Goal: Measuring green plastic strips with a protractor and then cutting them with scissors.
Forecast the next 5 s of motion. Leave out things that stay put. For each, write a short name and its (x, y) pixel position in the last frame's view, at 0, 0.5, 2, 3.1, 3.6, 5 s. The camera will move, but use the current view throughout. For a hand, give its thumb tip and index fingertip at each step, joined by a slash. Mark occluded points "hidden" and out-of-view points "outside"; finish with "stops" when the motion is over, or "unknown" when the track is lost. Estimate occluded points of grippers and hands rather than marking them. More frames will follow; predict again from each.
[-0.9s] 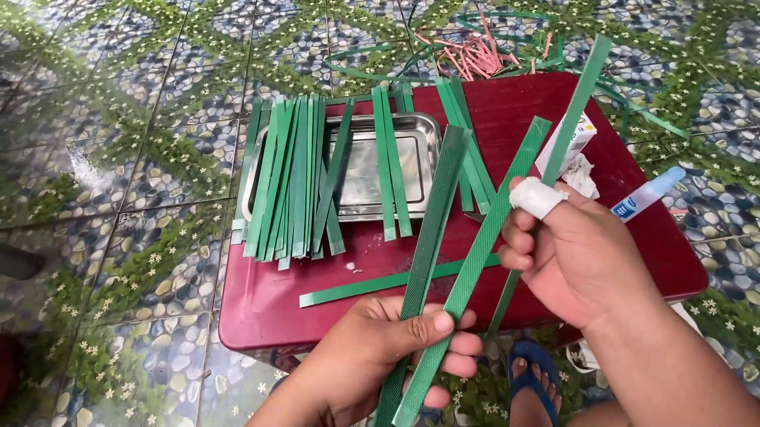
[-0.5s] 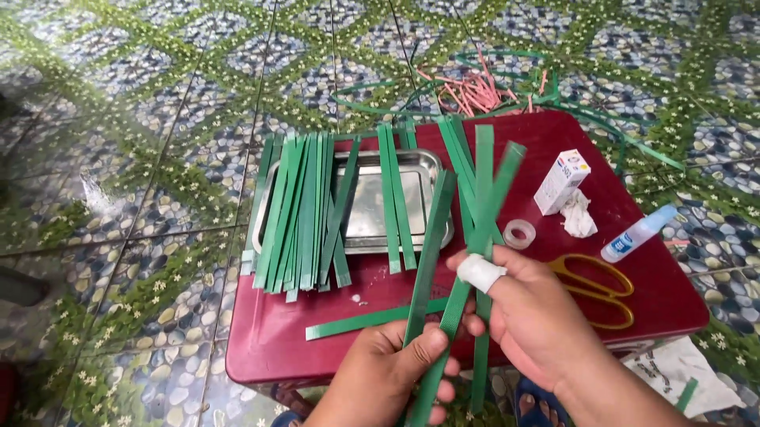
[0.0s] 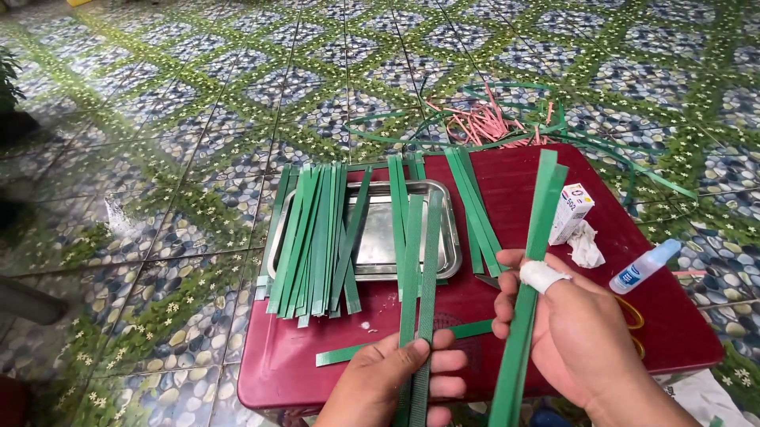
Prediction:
small bunch of green plastic strips: (418, 311) (419, 310) (424, 319) (419, 193) (393, 228) (393, 228)
green plastic strip: (526, 302) (492, 307) (427, 322) hidden hidden hidden
green plastic strip: (527, 291) (489, 297) (427, 317) hidden hidden hidden
bundle of green plastic strips: (475, 211) (475, 211) (475, 211) (475, 211) (475, 211) (503, 166)
left hand: (428, 339)/(451, 339) (434, 345)/(451, 337) (444, 375)/(443, 326) (401, 234)/(382, 189) (472, 207)/(461, 196) (490, 190)/(478, 186)
right hand: (526, 266)/(500, 259) (478, 303)/(450, 293) (441, 343)/(432, 307) (585, 270)/(557, 272) (613, 258)/(579, 257) (607, 264)/(578, 267)

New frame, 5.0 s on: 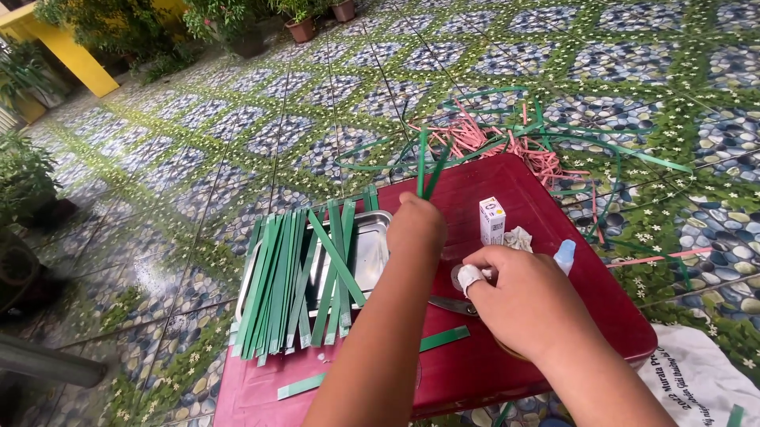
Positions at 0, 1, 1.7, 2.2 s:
bundle of green plastic strips: (426, 190) (310, 268) stops
single green plastic strip: (422, 345) (390, 355) (363, 355) (340, 336)
left hand: (416, 213)/(411, 210) (365, 326)/(361, 315) (327, 378)/(318, 381) (309, 340)/(310, 340)
right hand: (473, 275)/(461, 279) (489, 297)/(480, 286) (515, 323)/(510, 306) (527, 326)/(514, 318)

